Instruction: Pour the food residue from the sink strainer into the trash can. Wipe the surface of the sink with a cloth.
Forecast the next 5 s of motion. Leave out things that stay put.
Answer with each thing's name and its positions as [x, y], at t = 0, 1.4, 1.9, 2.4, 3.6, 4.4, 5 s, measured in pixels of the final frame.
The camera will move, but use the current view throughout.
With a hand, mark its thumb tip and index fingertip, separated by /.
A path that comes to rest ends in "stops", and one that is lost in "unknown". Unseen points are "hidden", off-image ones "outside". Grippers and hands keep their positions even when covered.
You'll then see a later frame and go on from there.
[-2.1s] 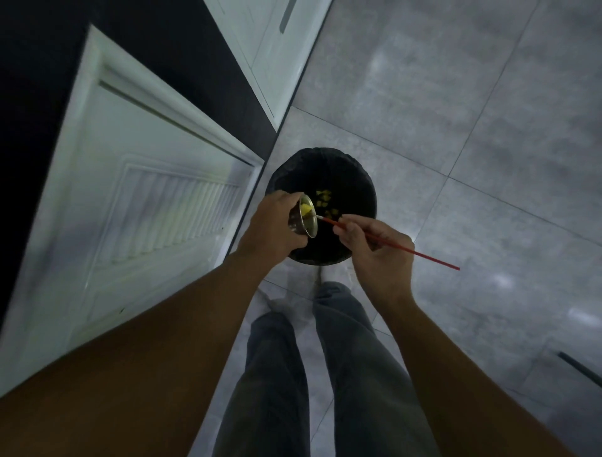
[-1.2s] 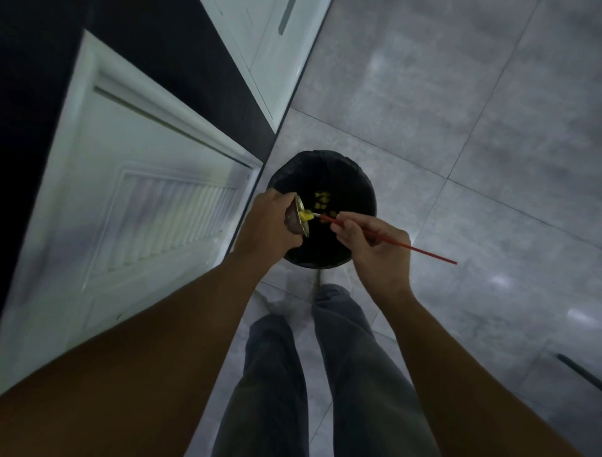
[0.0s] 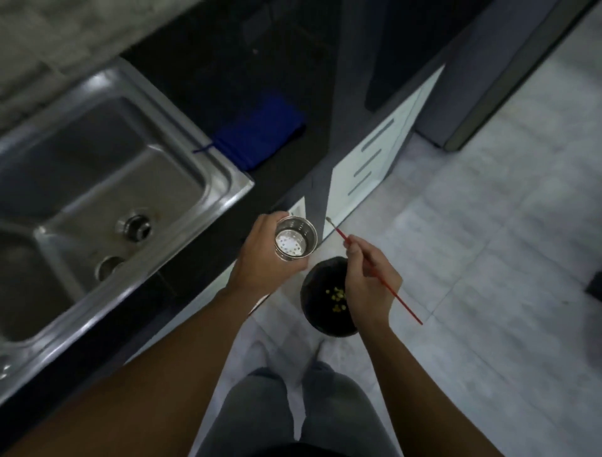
perforated metal sink strainer: [294, 238] [169, 234] stops
thin red paintbrush: [375, 272] [166, 210] [163, 213] [145, 109] [181, 93] stops
left hand: [310, 262]/[292, 219] [172, 246]/[153, 221] [173, 240]/[140, 224] [178, 199]/[188, 209] [179, 206]/[189, 223] [122, 253]/[135, 255] [155, 204]/[155, 187]
right hand: [356, 249]/[353, 240] [161, 206]/[159, 207] [153, 204]/[152, 201] [125, 99]/[125, 90] [191, 110]/[168, 92] [167, 195]/[147, 190] [209, 165]/[188, 137]

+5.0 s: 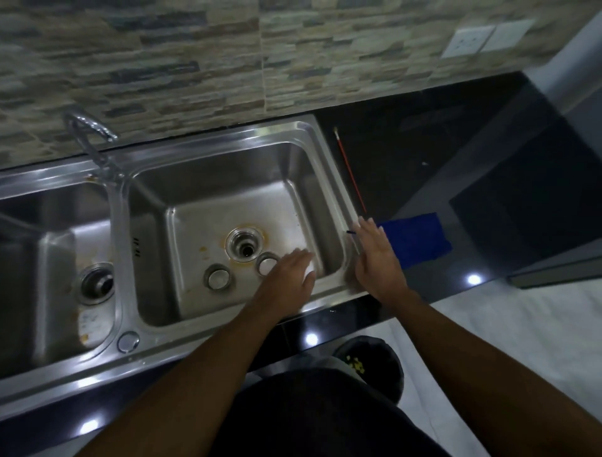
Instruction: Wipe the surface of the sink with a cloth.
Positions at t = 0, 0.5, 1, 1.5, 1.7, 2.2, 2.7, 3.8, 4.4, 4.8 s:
blue cloth: [414, 239] [414, 239] [405, 233] [366, 234] [317, 232] [159, 254] [111, 310] [104, 223] [88, 218] [75, 177]
left hand: [311, 270]/[311, 250] [394, 262]/[393, 226] [382, 245]/[384, 227] [331, 247]/[316, 226] [261, 251]/[253, 232] [113, 304]/[106, 284] [62, 351]/[65, 334] [73, 358]/[66, 335] outside outside
right hand: [363, 255]/[357, 225] [404, 269]/[404, 224] [403, 258]/[405, 222] [382, 246]/[367, 213] [338, 247]/[318, 213] [187, 259]/[167, 227] [131, 328]/[102, 302] [121, 237]/[101, 216] [93, 225]/[77, 203] [84, 183]/[70, 153]

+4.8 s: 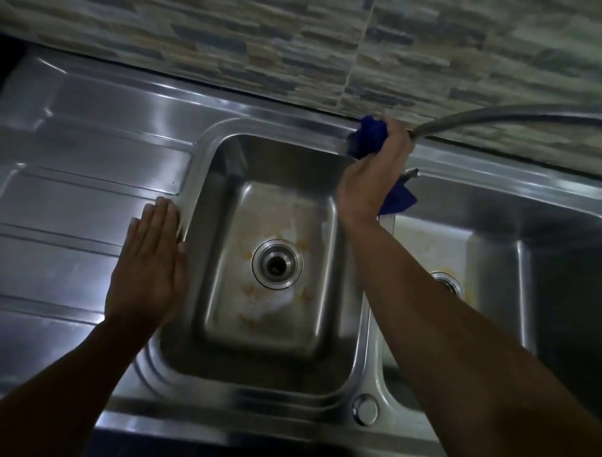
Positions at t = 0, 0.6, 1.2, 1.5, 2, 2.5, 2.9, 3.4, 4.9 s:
blue cloth: [378, 160] [346, 154] [254, 135] [287, 144] [343, 160] [199, 159] [181, 201] [157, 361] [229, 311]
left hand: [180, 246]/[170, 211] [180, 245]/[168, 210] [181, 243]/[170, 209] [179, 244]/[171, 209] [180, 243]/[171, 209] [114, 279]/[106, 242] [94, 293]/[85, 252] [94, 294]/[84, 252] [166, 216]/[158, 181]
right hand: [372, 167]/[386, 125] [349, 187]/[350, 132] [266, 165]/[233, 114] [298, 172]/[266, 121] [340, 191]/[340, 136] [203, 188]/[184, 138] [200, 229]/[163, 184] [187, 377]/[137, 354] [231, 329]/[226, 302]

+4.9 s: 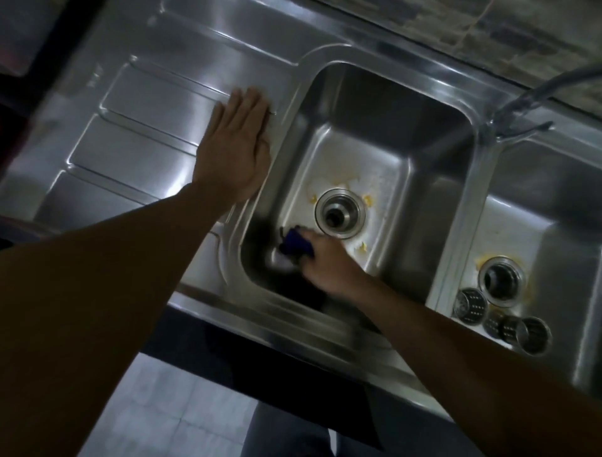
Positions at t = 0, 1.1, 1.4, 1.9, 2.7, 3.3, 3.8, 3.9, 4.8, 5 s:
blue cloth: [296, 243] [314, 178] [389, 178] [329, 148] [346, 259] [370, 234] [322, 162] [314, 182] [380, 218] [356, 256]
right hand: [297, 259]/[293, 236] [298, 197]/[304, 168] [364, 182]/[387, 164] [304, 155]/[323, 129] [325, 289]/[336, 248] [339, 246]/[366, 224] [303, 171]/[314, 145] [294, 201]/[302, 170] [358, 235]/[372, 203] [353, 291]/[342, 246]

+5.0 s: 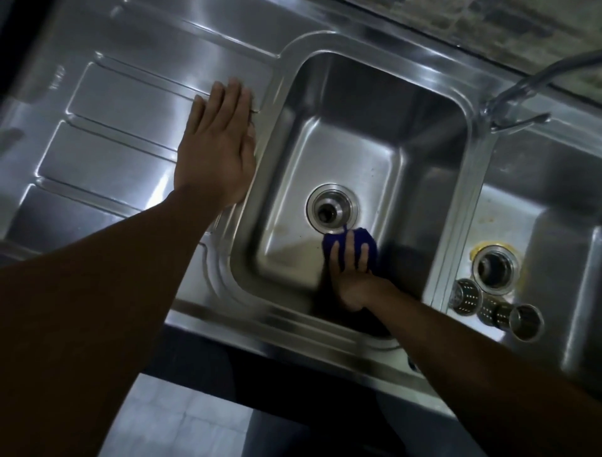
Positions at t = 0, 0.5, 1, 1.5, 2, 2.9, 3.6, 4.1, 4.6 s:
blue cloth: [350, 253] [315, 261] [398, 270] [530, 254] [493, 212] [515, 146] outside outside outside
left hand: [248, 127]/[244, 88] [265, 168]/[251, 130] [337, 245]/[319, 207] [478, 234]/[458, 194] [481, 211]/[478, 171] [463, 217]/[469, 175] [493, 210]/[488, 170] [487, 212]/[496, 168] [550, 324]/[552, 287]
right hand: [348, 288]/[336, 243] [322, 275]/[289, 265] [377, 282]/[372, 278] [556, 274]/[538, 227] [494, 237]/[501, 195] [498, 192]/[515, 139] outside [579, 181]/outside outside

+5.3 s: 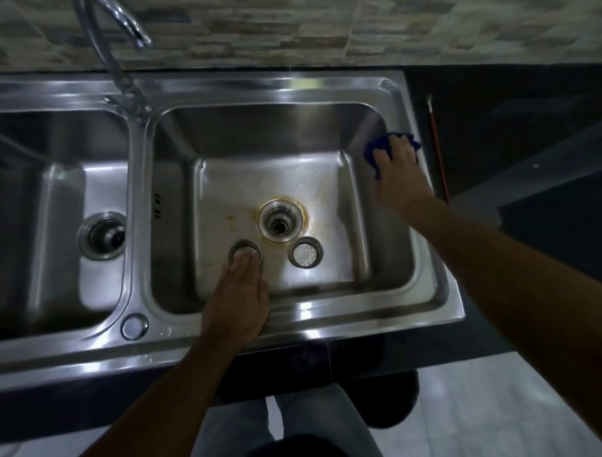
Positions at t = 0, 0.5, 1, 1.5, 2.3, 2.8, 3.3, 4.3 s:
blue cloth: [388, 151] [408, 282] [117, 342] [226, 323] [161, 327] [111, 170] [159, 249] [260, 170]
left hand: [261, 279]/[254, 255] [221, 290]/[224, 259] [57, 353]/[60, 320] [60, 355]/[64, 322] [64, 354]/[71, 322] [68, 356]/[69, 320] [90, 283]/[101, 254] [146, 183]/[132, 155]
right hand: [379, 184]/[381, 155] [412, 303]/[402, 272] [124, 375]/[116, 345] [229, 349]/[225, 324] [173, 346]/[154, 326] [110, 187]/[99, 158] [163, 243]/[160, 221] [253, 188]/[253, 168]

